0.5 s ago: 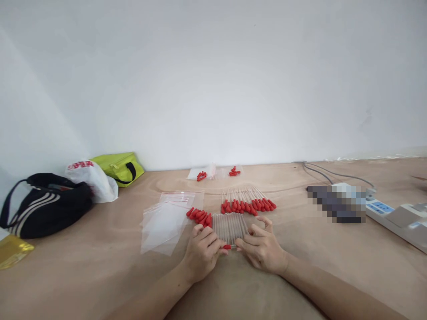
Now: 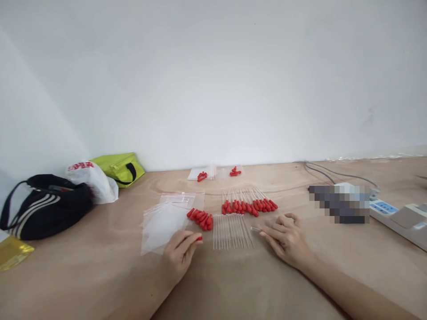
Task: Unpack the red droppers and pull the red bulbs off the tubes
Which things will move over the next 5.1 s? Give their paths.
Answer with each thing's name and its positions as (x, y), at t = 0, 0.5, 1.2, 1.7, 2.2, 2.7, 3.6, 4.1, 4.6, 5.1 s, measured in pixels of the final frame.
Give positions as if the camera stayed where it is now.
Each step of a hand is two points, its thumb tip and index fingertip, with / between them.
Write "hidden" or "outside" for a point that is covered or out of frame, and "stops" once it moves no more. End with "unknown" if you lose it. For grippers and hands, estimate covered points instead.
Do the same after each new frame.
red dropper bulb: (199, 238) (192, 208) hidden hidden hidden hidden hidden hidden hidden hidden
red dropper bulb: hidden hidden hidden (254, 209) (231, 240) (229, 236) (227, 248) (185, 207) (189, 208) hidden
clear dropper tube: hidden hidden hidden (250, 197) (229, 216) (238, 237) (236, 248) (261, 224) (252, 231) hidden
left hand: (199, 239)/(204, 237) (190, 210)/(188, 208) (197, 217)/(197, 211) (218, 233)/(221, 234) (231, 233)/(235, 228) (230, 237)/(233, 232) (227, 246)/(227, 251) (185, 214)/(188, 207) (186, 207)/(184, 206) (194, 215)/(194, 209)
right hand: (263, 233)/(256, 230) (259, 225)/(254, 226) (253, 225)/(251, 219) (258, 211)/(256, 209) (237, 246)/(234, 243) (240, 235)/(236, 227) (244, 248)/(242, 249) (264, 224)/(257, 221) (253, 228)/(250, 226) (264, 210)/(263, 206)

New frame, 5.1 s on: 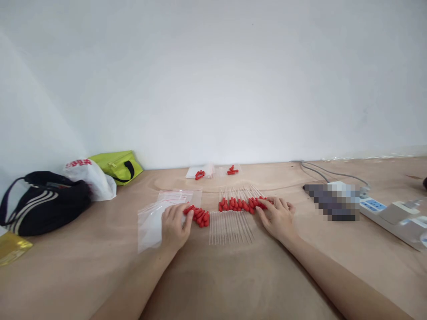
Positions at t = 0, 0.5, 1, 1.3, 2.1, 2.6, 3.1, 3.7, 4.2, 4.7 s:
red dropper bulb: (258, 204) (250, 203) (234, 228) (234, 234) (236, 241) (262, 210) (269, 212) (272, 215) hidden hidden
clear dropper tube: (252, 194) (243, 195) (223, 229) (225, 235) (227, 241) (213, 215) (213, 227) (212, 228) hidden hidden
red dropper bulb: hidden hidden hidden hidden hidden hidden hidden hidden (257, 202) (245, 229)
clear dropper tube: hidden hidden hidden hidden hidden hidden hidden hidden (252, 193) (230, 221)
left hand: (191, 212)/(191, 206) (215, 227)/(219, 221) (219, 230)/(222, 228) (223, 236)/(222, 237) (220, 238)/(220, 241) (203, 228)/(214, 216) (213, 232)/(218, 231) (215, 243)/(217, 235) (216, 242)/(216, 229) (212, 232)/(218, 219)
right hand: (260, 207)/(258, 203) (261, 209)/(252, 206) (243, 233)/(234, 226) (236, 235)/(232, 232) (243, 239)/(240, 242) (266, 217)/(261, 210) (270, 215)/(273, 219) (263, 212)/(268, 208) (261, 202)/(258, 202) (260, 231)/(246, 230)

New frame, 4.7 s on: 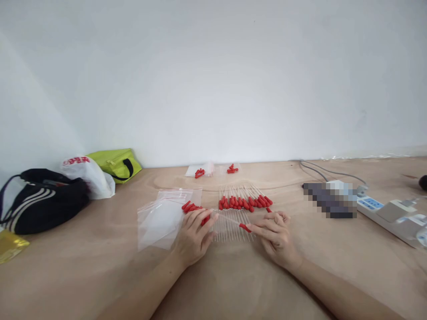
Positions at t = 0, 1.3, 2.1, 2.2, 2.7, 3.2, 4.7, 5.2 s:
red dropper bulb: (245, 228) (244, 237) (265, 211) (265, 210) hidden hidden hidden hidden
clear dropper tube: (230, 220) (227, 236) (216, 220) (215, 222) hidden hidden hidden hidden
red dropper bulb: hidden hidden hidden hidden hidden (262, 201) (237, 235) (238, 239)
clear dropper tube: hidden hidden hidden hidden hidden (255, 191) (228, 235) (229, 238)
left hand: (213, 230)/(218, 217) (219, 235)/(219, 239) (212, 228)/(222, 224) (214, 229)/(222, 228) (224, 242)/(224, 227) (222, 245)/(221, 227) (225, 233)/(227, 236) (224, 234)/(227, 238)
right hand: (261, 229)/(247, 228) (248, 237)/(246, 241) (267, 213)/(268, 215) (267, 212)/(269, 214) (265, 208)/(267, 206) (263, 201)/(265, 202) (240, 237)/(238, 236) (242, 241)/(241, 241)

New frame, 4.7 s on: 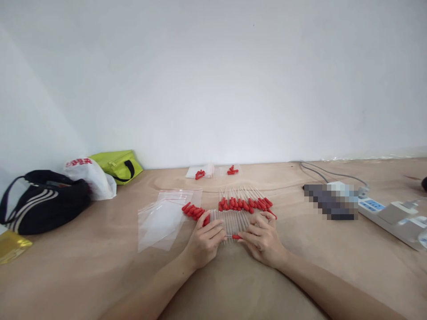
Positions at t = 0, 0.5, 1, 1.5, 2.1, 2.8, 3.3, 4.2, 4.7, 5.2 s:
red dropper bulb: (237, 236) (237, 240) (250, 228) (271, 208) (270, 212) hidden hidden hidden hidden hidden
clear dropper tube: (228, 236) (229, 239) (221, 234) (216, 217) (215, 221) hidden hidden hidden hidden hidden
red dropper bulb: hidden hidden hidden hidden hidden (250, 204) (246, 207) (234, 235) (235, 238) (265, 205)
clear dropper tube: hidden hidden hidden hidden hidden (245, 193) (236, 198) (226, 235) (226, 238) (210, 215)
left hand: (225, 235)/(227, 237) (224, 236)/(227, 240) (214, 233)/(217, 233) (212, 226)/(221, 218) (226, 238)/(226, 233) (228, 245)/(225, 233) (219, 230)/(222, 221) (224, 233)/(227, 234) (223, 234)/(227, 236) (204, 227)/(215, 215)
right hand: (240, 238)/(237, 237) (242, 243)/(241, 243) (254, 230)/(249, 229) (273, 209)/(275, 209) (273, 210)/(276, 216) (249, 208)/(251, 205) (251, 211)/(248, 208) (237, 235)/(234, 234) (241, 239)/(239, 242) (266, 212)/(262, 207)

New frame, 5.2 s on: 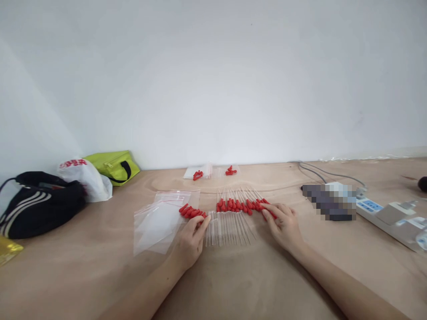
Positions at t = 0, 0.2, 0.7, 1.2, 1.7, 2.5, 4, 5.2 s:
red dropper bulb: (264, 206) (274, 205) (267, 211) hidden hidden hidden hidden hidden
red dropper bulb: hidden hidden hidden hidden (250, 204) (234, 235) (275, 204) (273, 211)
clear dropper tube: hidden hidden hidden hidden (245, 195) (225, 235) (215, 218) (215, 224)
left hand: (202, 229)/(213, 217) (202, 225)/(212, 212) (212, 229)/(219, 228) (224, 246)/(223, 228) (226, 251)/(221, 220) (224, 236)/(228, 231) (210, 229)/(221, 215) (234, 255)/(230, 230)
right hand: (265, 213)/(260, 208) (274, 207)/(275, 206) (269, 213)/(273, 215) (264, 211)/(269, 214) (249, 202)/(252, 207) (240, 234)/(236, 234) (275, 206)/(274, 203) (274, 206)/(273, 209)

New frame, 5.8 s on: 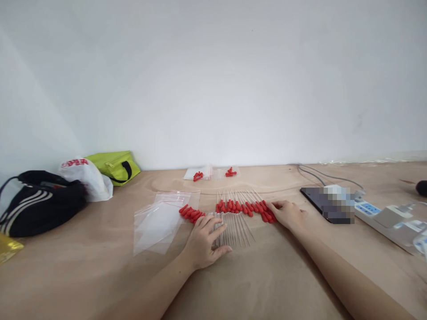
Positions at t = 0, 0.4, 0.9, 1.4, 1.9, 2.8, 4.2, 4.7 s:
red dropper bulb: (266, 205) (266, 197) (234, 235) (232, 240) (232, 244) (271, 206) hidden hidden
clear dropper tube: (258, 196) (260, 187) (224, 235) (224, 240) (226, 244) (219, 221) hidden hidden
dropper with red bulb: hidden hidden hidden hidden hidden hidden (258, 205) (239, 223)
left hand: (231, 248)/(228, 228) (228, 240)/(226, 223) (222, 232)/(225, 230) (223, 237)/(223, 241) (223, 239)/(224, 243) (219, 227)/(226, 226) (231, 250)/(230, 229) (221, 229)/(222, 215)
right hand: (269, 203)/(269, 207) (268, 199)/(269, 204) (240, 236)/(239, 236) (233, 241)/(233, 240) (237, 245)/(236, 247) (272, 210)/(272, 210) (257, 206)/(263, 213) (249, 224)/(249, 224)

